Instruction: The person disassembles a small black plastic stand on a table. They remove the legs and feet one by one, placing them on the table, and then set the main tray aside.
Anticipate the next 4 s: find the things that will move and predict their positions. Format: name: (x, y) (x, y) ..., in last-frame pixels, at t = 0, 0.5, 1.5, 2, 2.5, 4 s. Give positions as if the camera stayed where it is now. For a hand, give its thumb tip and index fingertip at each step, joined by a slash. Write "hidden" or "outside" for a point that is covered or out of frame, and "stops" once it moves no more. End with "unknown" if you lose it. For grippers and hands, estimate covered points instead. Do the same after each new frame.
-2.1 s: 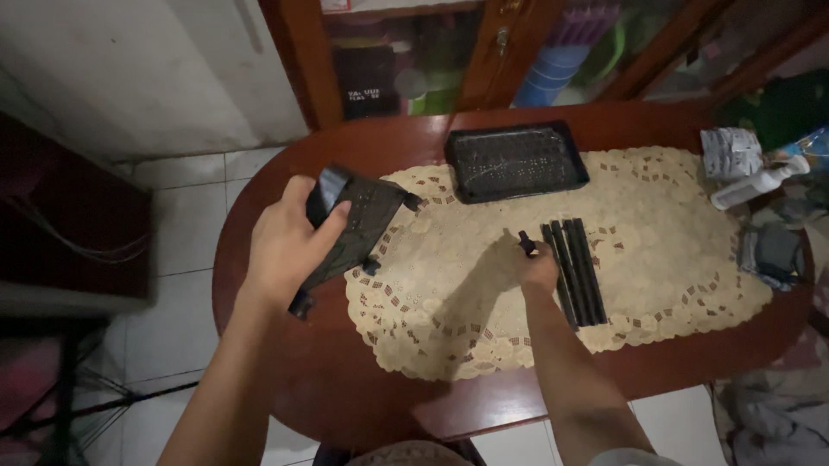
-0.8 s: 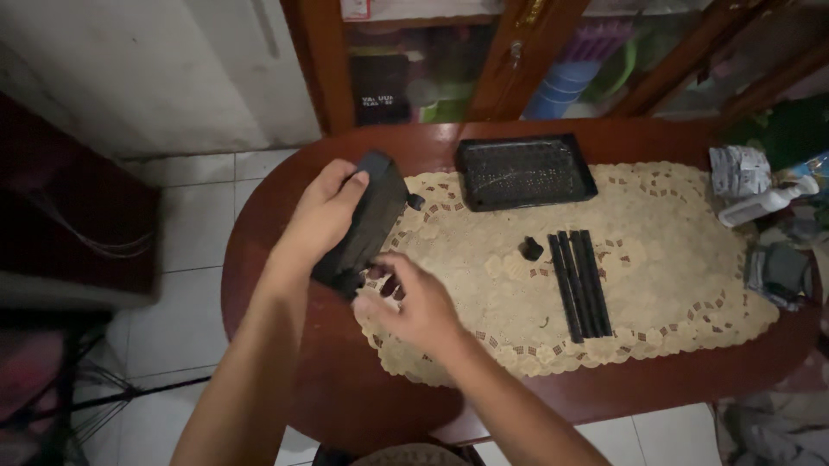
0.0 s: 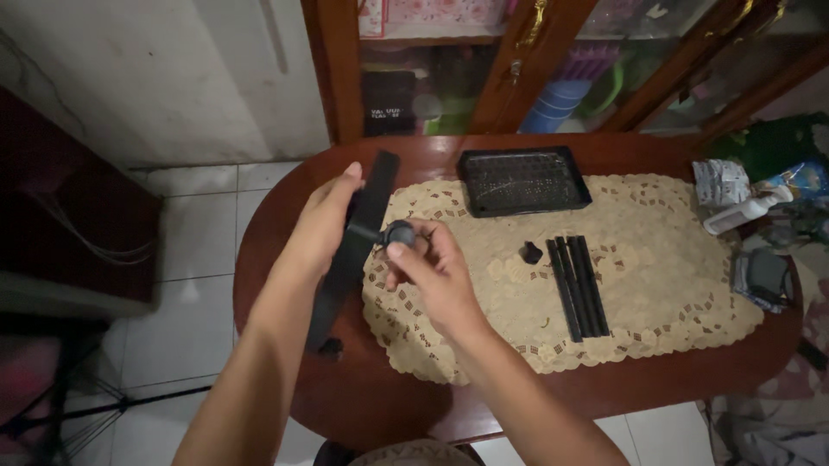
black plastic tray: (352, 252) (360, 271) (373, 241) (371, 236) (375, 236) (384, 230)
black caster wheel: (399, 236) (427, 214) (440, 223) (438, 222) (438, 223) (516, 258)
black caster wheel: (332, 347) (324, 368) (328, 317) (330, 314) (331, 312) (335, 350)
left hand: (353, 169)/(371, 189) (387, 213)/(392, 225) (402, 207)/(393, 221) (401, 206)/(389, 216) (394, 197)/(386, 213) (394, 197)/(382, 215)
right hand: (395, 247)/(401, 228) (427, 214)/(422, 221) (422, 231)/(448, 206) (454, 209)/(437, 226) (427, 236)/(443, 209) (507, 260)/(522, 259)

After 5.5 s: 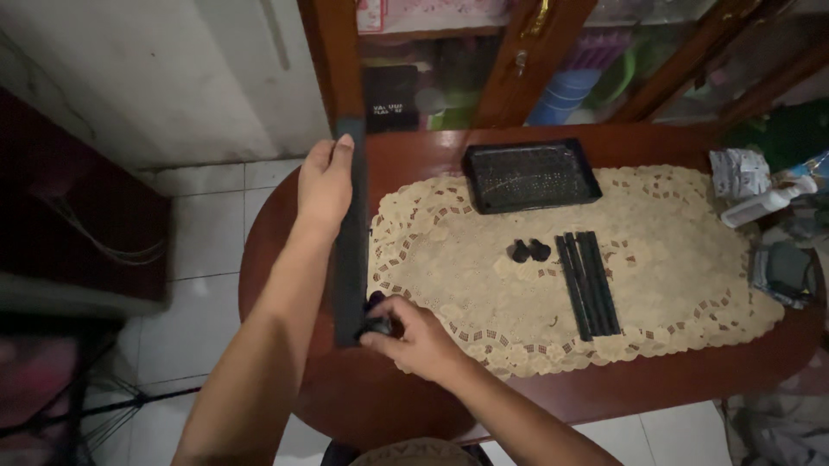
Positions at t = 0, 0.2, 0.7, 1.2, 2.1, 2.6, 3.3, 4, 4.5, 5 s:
black plastic tray: (350, 236) (353, 212) (362, 232) (358, 262) (354, 263) (357, 261) (357, 261) (357, 258) (323, 243) (330, 247)
black caster wheel: (376, 326) (381, 303) (405, 225) (415, 216) (423, 225) (424, 225) (420, 228) (422, 225) (450, 225) (476, 237)
black caster wheel: (376, 300) (370, 303) (353, 310) (350, 326) (337, 332) (331, 322) (340, 326) (339, 323) (316, 312) (333, 314)
left hand: (346, 139)/(349, 156) (355, 152)/(357, 160) (362, 182)/(371, 192) (380, 201)/(384, 198) (380, 204)/(382, 204) (388, 209)/(385, 198) (384, 199)/(386, 194) (383, 198)/(384, 190) (334, 173)/(336, 167) (340, 180)/(341, 176)
right hand: (365, 341)/(373, 321) (371, 308)/(373, 293) (414, 201)/(406, 212) (432, 189)/(413, 219) (410, 229)/(429, 200) (440, 203)/(421, 233) (406, 241)/(418, 216) (412, 236)/(426, 205) (442, 236)/(456, 206) (471, 248)/(486, 229)

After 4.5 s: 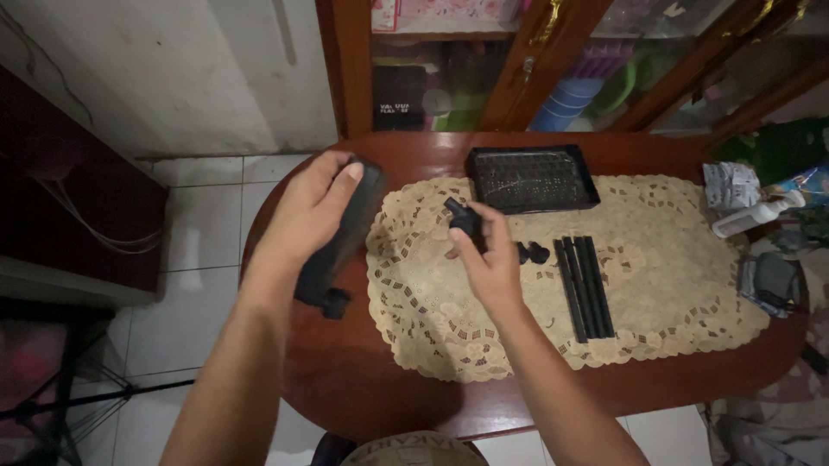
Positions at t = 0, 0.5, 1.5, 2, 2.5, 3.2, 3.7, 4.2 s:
black plastic tray: (342, 236) (348, 240) (380, 250) (387, 255) (388, 248) (395, 220) (396, 224) (393, 227)
black caster wheel: (464, 223) (487, 237) (551, 289) (548, 287) stops
black caster wheel: (334, 303) (353, 305) (398, 309) (407, 311) (413, 305) (429, 249) (437, 216) (439, 219)
left hand: (356, 168)/(357, 163) (362, 174)/(360, 172) (396, 188)/(390, 188) (402, 193)/(398, 192) (398, 184)/(394, 185) (391, 184)/(390, 183) (414, 197)/(401, 211) (411, 196)/(398, 214)
right hand: (455, 233)/(469, 205) (480, 247)/(495, 229) (538, 289)/(554, 288) (540, 288)/(552, 293) (538, 282)/(564, 284) (410, 259)/(417, 232) (431, 220)/(437, 199) (428, 221)/(433, 200)

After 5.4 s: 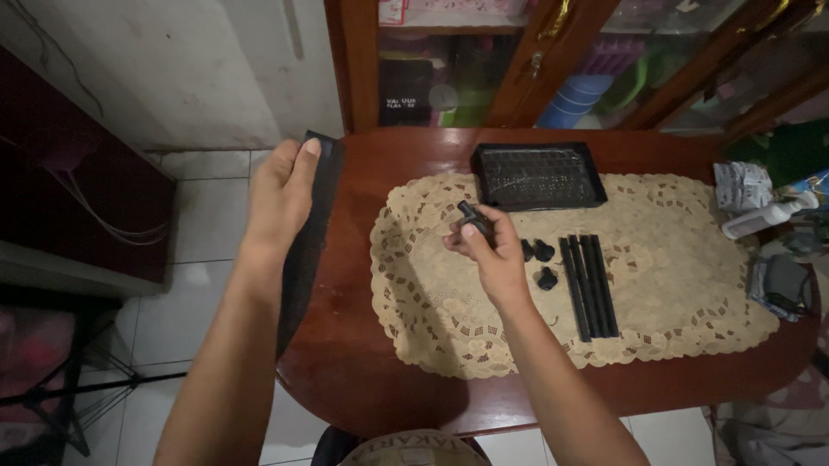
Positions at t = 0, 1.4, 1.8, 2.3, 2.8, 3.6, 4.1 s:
black plastic tray: (308, 239) (354, 256) (360, 256) (391, 243) (407, 240) (520, 182) (556, 169)
black caster wheel: (475, 224) (522, 281) (520, 282) (531, 276) stops
left hand: (313, 141)/(309, 176) (353, 178)/(354, 203) (368, 189)/(366, 204) (404, 187)/(393, 200) (436, 189)/(423, 194) (449, 203)/(438, 214) (493, 196)/(483, 196)
right hand: (468, 227)/(470, 210) (512, 277)/(529, 287) (518, 286)/(519, 305) (407, 286)/(421, 264) (399, 277)/(423, 260) (538, 207)/(531, 213) (568, 197)/(558, 206)

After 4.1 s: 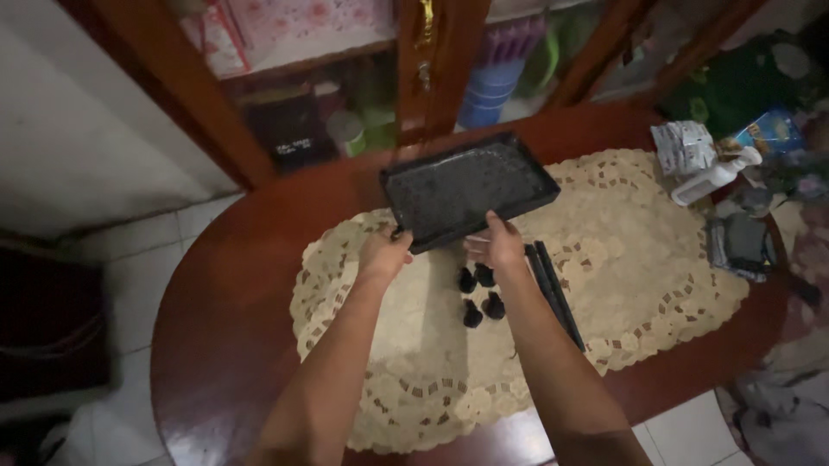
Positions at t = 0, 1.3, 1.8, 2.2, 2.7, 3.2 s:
left hand: (409, 234)/(402, 233) (396, 252)/(391, 256) (383, 358)/(378, 339) (383, 427)/(383, 397) (380, 429)/(379, 412) (390, 337)/(383, 317)
right hand: (492, 213)/(487, 222) (450, 261)/(456, 265) (402, 382)/(411, 347) (407, 431)/(414, 384) (417, 430)/(421, 391) (473, 319)/(481, 305)

